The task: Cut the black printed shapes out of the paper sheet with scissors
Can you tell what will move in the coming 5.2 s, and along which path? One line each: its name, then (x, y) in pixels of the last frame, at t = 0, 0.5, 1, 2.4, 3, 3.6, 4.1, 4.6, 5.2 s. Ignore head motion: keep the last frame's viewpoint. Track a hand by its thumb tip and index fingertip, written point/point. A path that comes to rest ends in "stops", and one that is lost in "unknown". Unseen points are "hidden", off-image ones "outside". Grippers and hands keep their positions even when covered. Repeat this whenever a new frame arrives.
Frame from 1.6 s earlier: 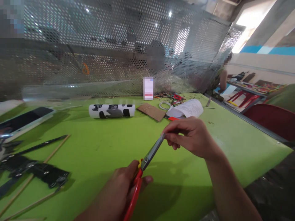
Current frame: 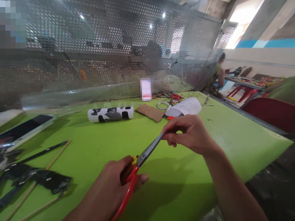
red and yellow handled scissors: (139, 163) (138, 163) (137, 162) (137, 162) (138, 162) (132, 155) (132, 153) (134, 154) (138, 160)
left hand: (146, 173)/(133, 180) (143, 174)/(128, 180) (136, 177)/(126, 180) (139, 172)/(128, 181) (140, 170)/(128, 179) (140, 164)/(129, 176) (140, 164)/(129, 175) (142, 163)/(130, 172) (145, 168)/(137, 176)
right hand: (161, 138)/(162, 136) (164, 137)/(161, 136) (164, 137)/(160, 137) (163, 136)/(160, 138) (165, 136)/(160, 137) (162, 134)/(160, 132) (165, 124)/(161, 128) (160, 123)/(156, 134) (156, 130)/(146, 137)

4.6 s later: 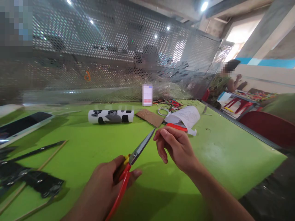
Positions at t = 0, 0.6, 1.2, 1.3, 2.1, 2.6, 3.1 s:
red and yellow handled scissors: (132, 160) (136, 165) (137, 168) stops
left hand: (140, 169)/(127, 178) (142, 175)/(133, 183) (145, 179)/(135, 184) (145, 179)/(135, 183) (145, 176)/(137, 182) (144, 173)/(140, 181) (138, 167)/(138, 181)
right hand: (161, 130)/(156, 140) (157, 136)/(147, 142) (156, 137)/(147, 145) (156, 138)/(147, 146) (154, 141)/(146, 150) (153, 139)/(146, 149) (153, 138)/(146, 147)

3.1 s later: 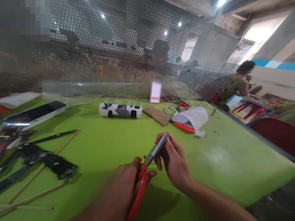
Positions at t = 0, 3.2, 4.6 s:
red and yellow handled scissors: (147, 161) (164, 137) (228, 160)
left hand: (146, 162)/(145, 175) outside/(29, 216) (105, 110)/(104, 108)
right hand: (164, 135)/(157, 144) (158, 132)/(159, 132) (150, 117)/(150, 116)

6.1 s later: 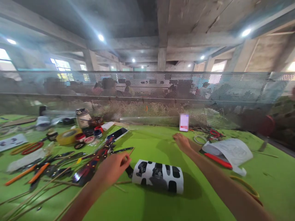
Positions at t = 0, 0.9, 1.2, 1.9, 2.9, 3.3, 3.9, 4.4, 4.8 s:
large clear plastic sheet: (151, 122) (154, 116) (149, 108) (150, 107) (149, 111) (151, 111) (153, 113) (152, 115) (151, 115)
left hand: (129, 159)/(129, 162) (134, 108)/(133, 104) (129, 87)/(127, 85) (128, 80)/(128, 81) (120, 73)/(119, 74) (114, 70)/(115, 72) (117, 64)/(115, 68) (111, 67)/(112, 69) (109, 70)/(106, 71)
right hand: (172, 139)/(172, 136) (165, 150)/(165, 145) (163, 149)/(163, 144) (175, 105)/(178, 92) (180, 90)/(176, 91) (191, 76)/(188, 80) (193, 81)/(190, 84) (190, 87)/(186, 88) (190, 89)/(187, 88)

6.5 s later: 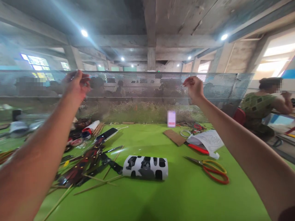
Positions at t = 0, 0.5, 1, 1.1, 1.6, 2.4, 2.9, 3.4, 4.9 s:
white paper sheet with black printed shapes: (146, 168) (146, 168) (146, 168) (146, 168) (146, 168) (146, 168) (210, 123) hidden (97, 195)
large clear plastic sheet: (138, 117) (145, 112) (146, 143) (145, 152) (127, 173) (113, 160) (132, 169) (134, 179) (122, 192)
left hand: (82, 71)/(79, 72) (66, 47)/(66, 49) (86, 61)/(84, 61) (93, 69)/(91, 70) (81, 98)/(78, 98) (64, 84)/(67, 91) (88, 99)/(90, 100) (121, 118)/(120, 117) (92, 157)/(90, 159)
right hand: (184, 78)/(184, 81) (216, 50)/(212, 52) (215, 71)/(215, 73) (210, 83)/(210, 85) (188, 133)/(186, 138) (163, 169)/(159, 163) (230, 117)/(220, 123) unknown

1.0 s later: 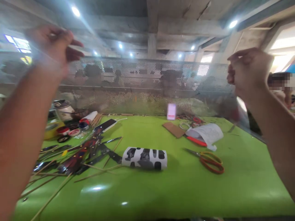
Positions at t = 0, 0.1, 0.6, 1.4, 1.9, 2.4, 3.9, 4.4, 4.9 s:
white paper sheet with black printed shapes: (145, 158) (145, 158) (145, 158) (145, 158) (215, 116) hidden (97, 183) (94, 196) (148, 165)
large clear plastic sheet: (147, 135) (146, 144) (127, 164) (112, 151) (132, 159) (134, 168) (123, 180) stops
left hand: (77, 39)/(75, 38) (86, 51)/(85, 51) (75, 85)/(71, 84) (54, 67)/(57, 76) (83, 87)/(86, 88) (120, 110)/(119, 108) (91, 147)/(89, 149) (96, 152)/(96, 147) (99, 154)/(100, 151)
right hand: (227, 59)/(227, 60) (219, 72)/(219, 75) (190, 126)/(187, 130) (162, 160)/(158, 154) (235, 111)/(224, 117) unknown

